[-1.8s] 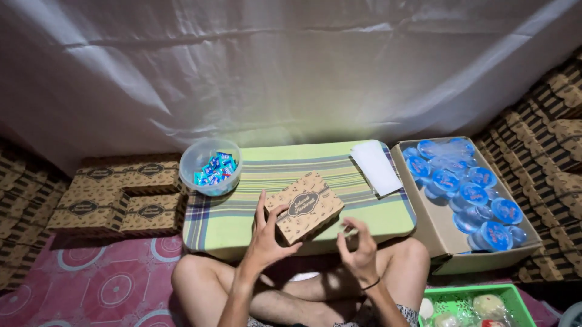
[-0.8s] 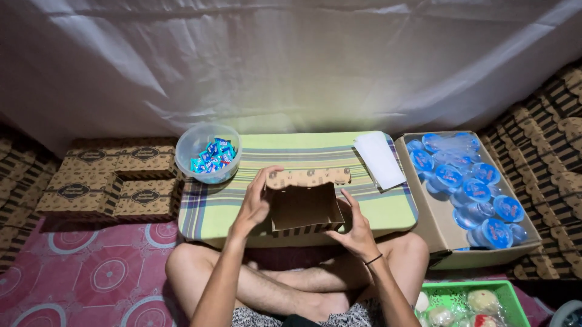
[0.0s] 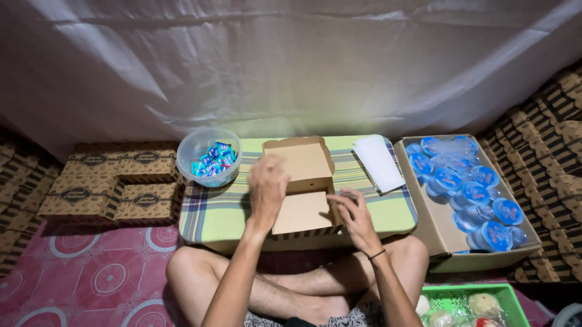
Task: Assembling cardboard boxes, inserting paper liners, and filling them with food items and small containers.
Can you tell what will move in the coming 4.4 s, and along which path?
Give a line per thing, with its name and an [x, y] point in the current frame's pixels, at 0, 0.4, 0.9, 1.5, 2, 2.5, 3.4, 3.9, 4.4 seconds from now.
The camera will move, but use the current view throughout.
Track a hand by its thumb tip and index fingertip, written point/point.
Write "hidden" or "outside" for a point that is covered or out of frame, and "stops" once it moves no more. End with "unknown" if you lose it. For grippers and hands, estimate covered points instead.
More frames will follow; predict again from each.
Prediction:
white paper liner sheet: [378, 164] [378, 164] [378, 164] [378, 164] [378, 164] [378, 164] [378, 159] [375, 168] [334, 198]
left hand: [290, 176]/[285, 164] [295, 178]/[308, 180] [293, 184]/[311, 182] [290, 187]/[310, 180] [290, 230]/[275, 194] [287, 230]/[282, 192] [284, 234]/[278, 200] [292, 232]/[277, 193] [298, 221]/[285, 198]
right hand: [339, 204]/[328, 195] [315, 187]/[310, 177] [321, 185]/[310, 180] [321, 185]/[311, 178] [344, 195]/[348, 177] [327, 225]/[335, 183] [372, 178]/[377, 176] [381, 179]/[383, 177] [350, 213]/[347, 209]

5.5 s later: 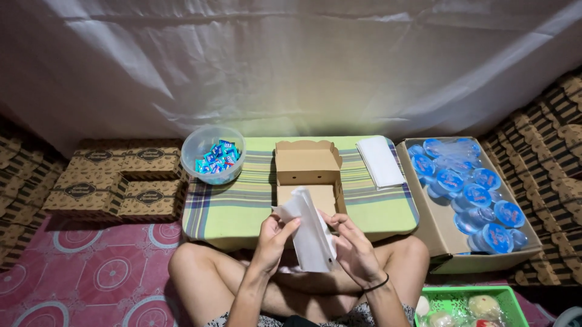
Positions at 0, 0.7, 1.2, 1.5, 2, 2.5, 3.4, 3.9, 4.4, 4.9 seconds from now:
left hand: [297, 224]/[298, 215] [296, 232]/[283, 208] [285, 231]/[283, 216] [284, 246]/[271, 198] [277, 237]/[274, 209] [276, 226]/[269, 232] [297, 255]/[279, 226] [295, 249]/[282, 233] [287, 232]/[259, 218] [284, 229]/[278, 227]
right hand: [341, 228]/[332, 224] [342, 227]/[347, 209] [337, 236]/[335, 223] [344, 233]/[341, 217] [349, 228]/[345, 212] [349, 231]/[347, 220] [356, 237]/[353, 223] [355, 239]/[350, 224] [345, 233]/[345, 218] [342, 239]/[342, 228]

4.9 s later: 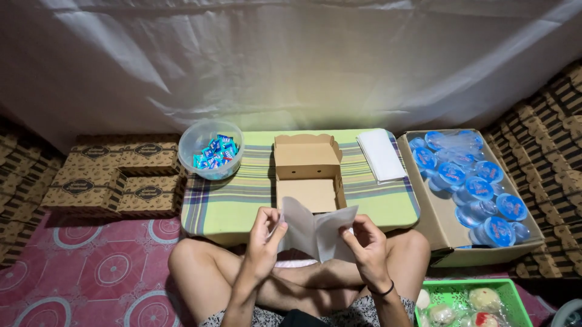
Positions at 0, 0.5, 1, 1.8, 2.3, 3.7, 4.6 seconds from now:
white paper liner sheet: [316, 231] [317, 232] [316, 231] [323, 230] [319, 227] [317, 217] [313, 181]
left hand: [284, 225]/[279, 223] [292, 227]/[287, 211] [288, 226]/[279, 210] [283, 228]/[290, 217] [295, 225]/[298, 209] [298, 211]/[278, 179] [296, 177]/[289, 152]
right hand: [343, 235]/[343, 223] [343, 231]/[344, 217] [342, 230]/[342, 215] [339, 244]/[346, 236] [328, 256]/[332, 251] [341, 208]/[344, 199] [329, 180]/[335, 167]

